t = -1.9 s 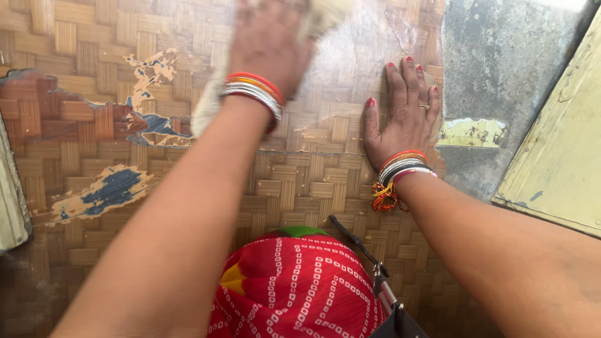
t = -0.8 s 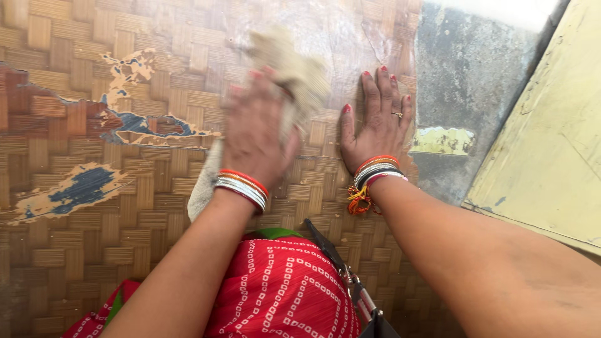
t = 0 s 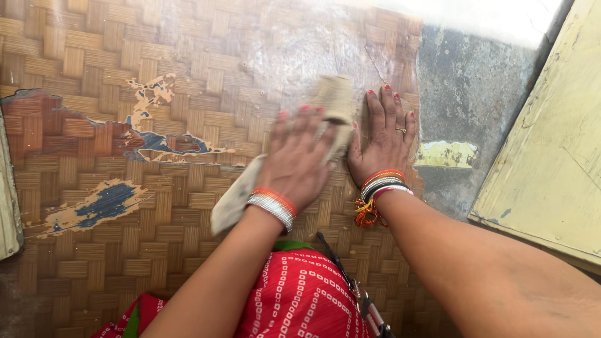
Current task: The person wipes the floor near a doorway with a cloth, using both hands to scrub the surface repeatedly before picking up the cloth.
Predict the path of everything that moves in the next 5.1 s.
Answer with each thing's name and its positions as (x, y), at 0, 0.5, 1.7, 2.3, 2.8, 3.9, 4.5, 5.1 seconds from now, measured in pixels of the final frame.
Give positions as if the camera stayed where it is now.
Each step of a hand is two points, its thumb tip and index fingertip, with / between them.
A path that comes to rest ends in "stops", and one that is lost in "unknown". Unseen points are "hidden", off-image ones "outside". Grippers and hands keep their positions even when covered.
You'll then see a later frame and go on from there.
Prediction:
beige cleaning cloth: (324, 115) (188, 51) (302, 113) (193, 81) (214, 35) (286, 98) (203, 73) (199, 53)
left hand: (326, 164)/(331, 122) (204, 75)/(169, 34) (301, 152)/(299, 112) (223, 116)/(185, 74) (231, 73)/(205, 24) (297, 140)/(293, 98) (228, 109)/(200, 62) (225, 84)/(189, 40)

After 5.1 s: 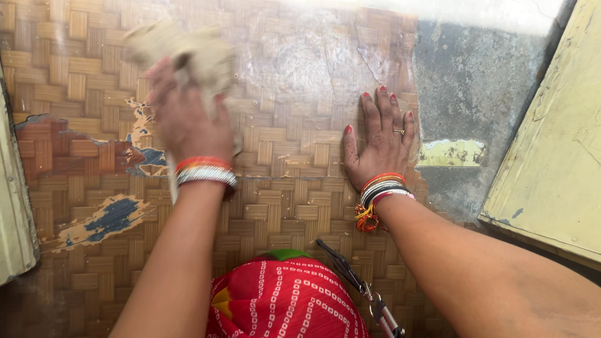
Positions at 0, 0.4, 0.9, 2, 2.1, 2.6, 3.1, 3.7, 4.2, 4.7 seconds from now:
beige cleaning cloth: (195, 70) (324, 108) (223, 142) (92, 122) (121, 140) (102, 106) (200, 102) (224, 108) (169, 126) (217, 109)
left hand: (222, 98)/(186, 59) (322, 147)/(324, 112) (226, 173)/(219, 136) (131, 146)/(83, 121) (163, 163)/(115, 135) (140, 136)/(100, 110) (212, 137)/(192, 98) (232, 142)/(217, 104) (203, 159)/(177, 121) (248, 138)/(222, 101)
right hand: (349, 131)/(366, 94) (348, 134)/(365, 93) (343, 120)/(360, 93) (268, 138)/(285, 103) (268, 136)/(286, 101) (267, 136)/(285, 100) (267, 135)/(286, 101) (266, 136)/(284, 101) (261, 136)/(280, 101) (257, 137)/(280, 101)

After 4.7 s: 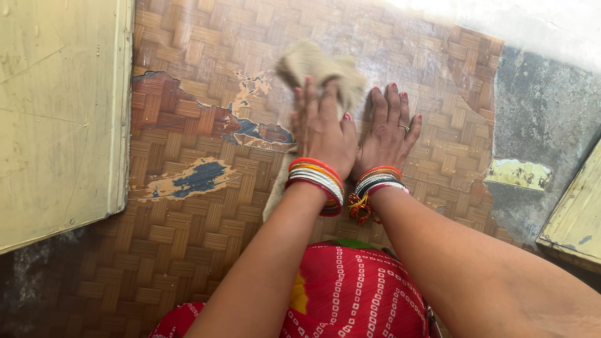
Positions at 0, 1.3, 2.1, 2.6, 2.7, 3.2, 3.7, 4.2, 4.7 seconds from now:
beige cleaning cloth: (319, 84) (452, 125) (442, 101) (433, 98) (482, 113) (316, 90) (334, 68) (302, 102) (318, 78)
left hand: (342, 117)/(325, 78) (302, 140)/(270, 83) (313, 181)/(269, 83) (311, 181)/(269, 83) (312, 181)/(268, 83) (314, 181)/(271, 86) (308, 180)/(271, 87) (302, 168)/(266, 88) (350, 132)/(340, 84)
right hand: (348, 118)/(377, 89) (425, 121)/(463, 100) (422, 115)/(434, 83) (428, 118)/(442, 95) (467, 120)/(496, 108) (318, 132)/(315, 90) (317, 99)/(331, 76) (348, 136)/(370, 104) (348, 134)/(366, 100)

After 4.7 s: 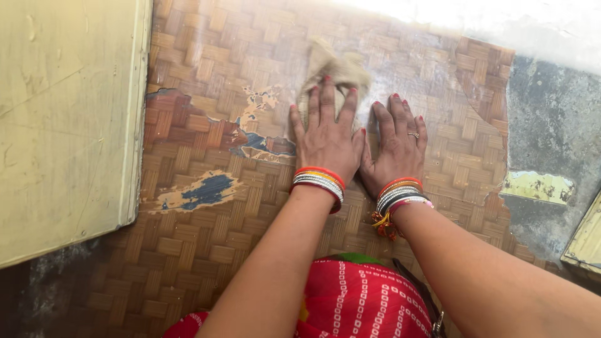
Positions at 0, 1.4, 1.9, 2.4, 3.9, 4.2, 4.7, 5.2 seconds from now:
beige cleaning cloth: (331, 83) (291, 78) (327, 112) (263, 116) (336, 108) (240, 82) (308, 89) (316, 119)
left hand: (362, 133)/(352, 87) (300, 100)/(289, 68) (335, 159)/(340, 124) (291, 152)/(285, 116) (339, 150)/(343, 122) (259, 118)/(244, 86) (313, 119)/(311, 85) (326, 162)/(327, 127)
right hand: (360, 135)/(378, 102) (359, 142)/(374, 110) (359, 146)/(374, 112) (357, 144)/(372, 111) (357, 150)/(370, 116) stops

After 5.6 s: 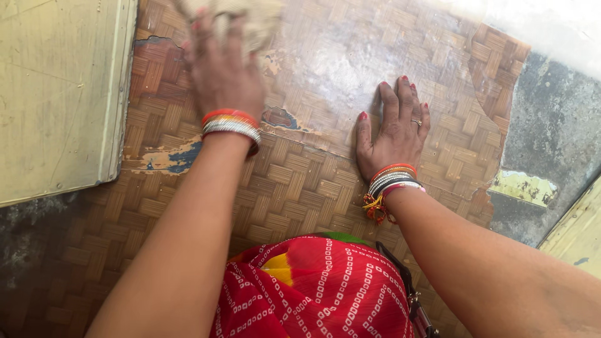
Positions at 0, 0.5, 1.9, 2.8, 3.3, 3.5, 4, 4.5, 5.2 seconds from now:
beige cleaning cloth: (235, 21) (336, 51) (352, 55) (296, 24) (355, 65) (334, 32) (348, 76) (240, 50) (271, 51)
left hand: (252, 58)/(236, 17) (332, 80)/(335, 41) (345, 86)/(353, 54) (292, 39)/(276, 11) (352, 107)/(357, 70) (332, 51)/(319, 19) (350, 124)/(349, 87) (268, 88)/(238, 51) (287, 85)/(267, 50)

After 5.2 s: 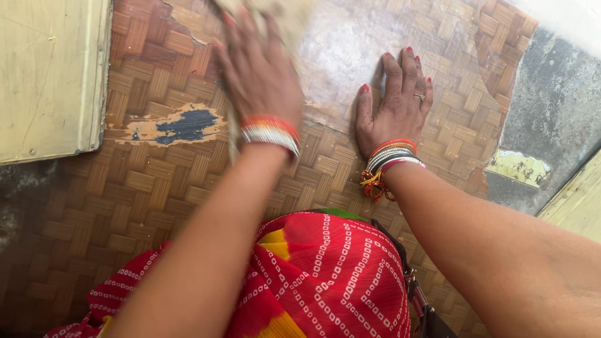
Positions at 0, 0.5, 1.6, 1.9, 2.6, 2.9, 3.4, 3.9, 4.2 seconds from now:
beige cleaning cloth: (272, 14) (306, 12) (338, 52) (315, 9) (303, 14) (269, 34) (260, 17) (359, 27) (255, 19)
left hand: (289, 53)/(268, 13) (302, 27)/(287, 12) (337, 97)/(341, 58) (306, 21)/(294, 2) (295, 33)/(283, 16) (288, 80)/(281, 36) (265, 30)/(249, 9) (350, 51)/(352, 13) (272, 49)/(248, 8)

